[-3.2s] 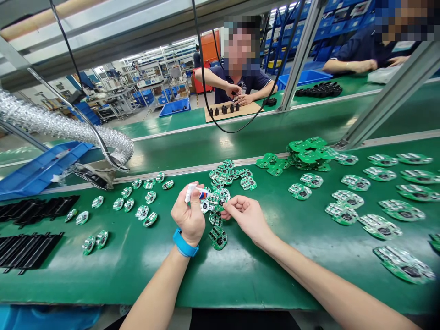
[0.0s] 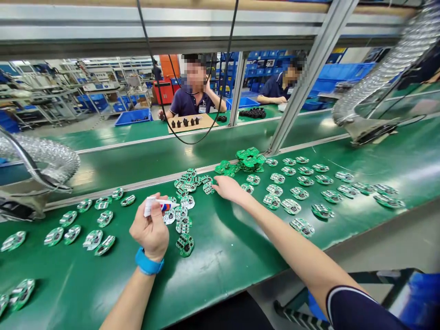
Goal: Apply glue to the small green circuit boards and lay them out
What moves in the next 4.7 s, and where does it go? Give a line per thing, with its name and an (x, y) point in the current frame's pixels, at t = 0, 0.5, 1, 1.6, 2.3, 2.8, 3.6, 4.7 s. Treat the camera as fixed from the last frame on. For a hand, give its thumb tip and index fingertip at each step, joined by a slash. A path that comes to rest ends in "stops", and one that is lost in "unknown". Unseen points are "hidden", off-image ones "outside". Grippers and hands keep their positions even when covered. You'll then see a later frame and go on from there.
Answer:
white glue tube: (158, 205) (161, 206) (173, 208) (173, 209) (174, 212) (174, 210) (168, 208) (176, 212)
small green circuit board: (208, 188) (200, 195) (183, 220) (184, 219) (186, 216) (187, 211) (188, 209) (189, 207)
left hand: (156, 201)/(157, 196) (161, 206)/(162, 197) (170, 208)/(171, 200) (170, 210)/(170, 202) (173, 212)/(173, 202) (173, 210)/(174, 202) (167, 207)/(169, 199) (174, 212)/(175, 203)
right hand: (213, 187)/(213, 186) (199, 198)/(207, 201) (183, 219)/(191, 220) (182, 222)/(192, 221) (187, 213)/(195, 216) (188, 212)/(196, 215) (189, 211)/(198, 214) (191, 209)/(199, 214)

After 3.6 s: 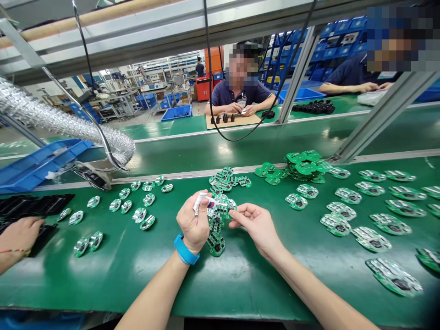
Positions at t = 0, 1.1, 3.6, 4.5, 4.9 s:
white glue tube: (205, 202) (212, 208) hidden (193, 196) (201, 199)
small green circuit board: (225, 207) (227, 206) outside hidden hidden
small green circuit board: (244, 182) (244, 182) (244, 182) (243, 180) (233, 195)
left hand: (205, 201)/(206, 194) (211, 207)/(213, 199) unknown
right hand: (227, 210)/(234, 215) (229, 209)/(236, 215) outside (240, 176)/(243, 172) (236, 192)/(241, 195)

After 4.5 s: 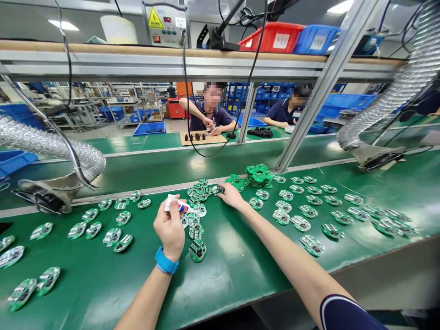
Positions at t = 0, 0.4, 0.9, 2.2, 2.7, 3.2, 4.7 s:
white glue tube: (178, 205) (184, 207) (184, 208) (188, 210) (187, 209) (191, 211) (189, 211)
small green circuit board: (217, 190) (211, 203) (200, 215) (202, 216) (203, 212) (204, 210) (199, 223)
left hand: (174, 199)/(179, 197) (180, 201)/(184, 199) (182, 204)/(183, 201) (188, 208)/(188, 203) (185, 207)/(185, 202) (192, 210)/(192, 205) (189, 211)/(188, 204)
right hand: (215, 187)/(217, 184) (213, 200)/(217, 203) (203, 212)/(208, 219) (206, 210)/(210, 218) (206, 210)/(211, 217) (207, 208)/(211, 217) (201, 217)/(208, 224)

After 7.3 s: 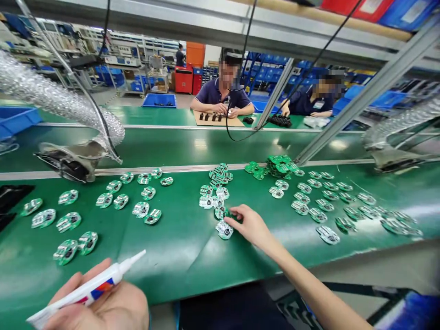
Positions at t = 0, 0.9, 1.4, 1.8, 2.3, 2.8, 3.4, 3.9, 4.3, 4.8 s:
white glue tube: (93, 289) (143, 261) (164, 254) (166, 250) (172, 252) (165, 255) (157, 260) (168, 260) (166, 262) (162, 263)
small green circuit board: (232, 215) (192, 223) (179, 249) (178, 248) (181, 250) (178, 247) (178, 245) stops
left hand: (57, 304)/(92, 269) (122, 270)/(131, 254) (162, 255)/(159, 243) (163, 250)/(160, 239) (170, 251)/(168, 240) (163, 256)/(160, 246) (155, 259)/(153, 250) (167, 258)/(165, 248) (167, 260)/(164, 250) (162, 262)/(160, 252)
right hand: (228, 217)/(229, 212) (196, 227)/(199, 222) (178, 254)/(186, 249) (178, 253)/(187, 248) (179, 252)/(186, 251) (179, 251)/(186, 249) (181, 250)/(188, 246) (182, 246)/(185, 244) stops

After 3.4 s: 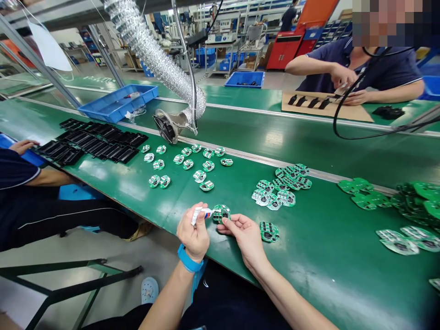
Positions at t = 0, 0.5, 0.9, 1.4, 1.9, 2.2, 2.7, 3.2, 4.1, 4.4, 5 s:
white glue tube: (201, 214) (210, 218) (208, 219) (204, 218) (176, 211) (134, 225) (130, 232) (185, 222) (236, 233) (237, 233) (242, 232)
small green circuit board: (221, 214) (223, 212) (222, 212) (222, 212) (219, 212) (187, 202) (178, 181) stops
small green circuit board: (269, 231) (269, 231) (269, 231) (269, 231) (269, 231) (269, 231) (269, 231) (266, 228) (254, 238) stops
left hand: (201, 213)/(201, 206) (210, 217)/(210, 209) (209, 218)/(209, 210) (205, 217)/(206, 209) (163, 210)/(170, 203) (117, 224)/(129, 216) (111, 230)/(124, 224) (175, 214)/(180, 210) (236, 231)/(237, 223) (236, 231)/(236, 222) (241, 231)/(244, 223)
right hand: (222, 218)/(228, 220) (223, 216)/(225, 217) (224, 216)/(225, 218) (224, 216)/(226, 218) (219, 215)/(222, 217) (184, 201)/(189, 205) (194, 212)/(197, 200) (260, 234)/(269, 217) (250, 247)/(266, 215) stops

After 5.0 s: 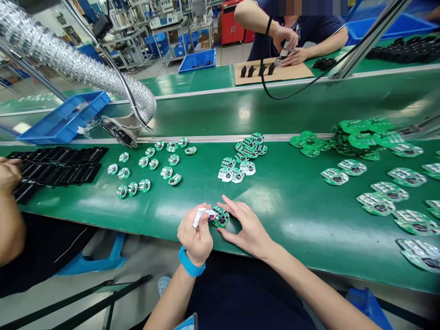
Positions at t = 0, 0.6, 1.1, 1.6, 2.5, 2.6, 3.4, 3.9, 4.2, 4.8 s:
white glue tube: (204, 215) (208, 217) (213, 217) (209, 215) (96, 262) (106, 254) (172, 228) (184, 221) (200, 220) (196, 217)
small green circuit board: (220, 216) (221, 217) (223, 218) (222, 216) (153, 200) stops
small green circuit board: (225, 174) (225, 174) (225, 174) (225, 174) (225, 174) (225, 174) (224, 200) (218, 216) stops
left hand: (203, 214)/(205, 206) (206, 215)/(206, 207) (212, 216)/(213, 207) (209, 215)/(209, 207) (73, 265)/(91, 251) (80, 260)/(95, 247) (155, 226)/(166, 218) (175, 217)/(181, 211) (197, 218)/(197, 210) (192, 215)/(193, 208)
right hand: (221, 226)/(223, 195) (221, 225)/(225, 194) (222, 225)/(226, 193) (221, 224)/(229, 190) (156, 212)/(145, 187) (161, 209)/(154, 188) (221, 206)/(220, 195) (217, 227)/(214, 207) (215, 227)/(215, 209) (216, 224)/(215, 206)

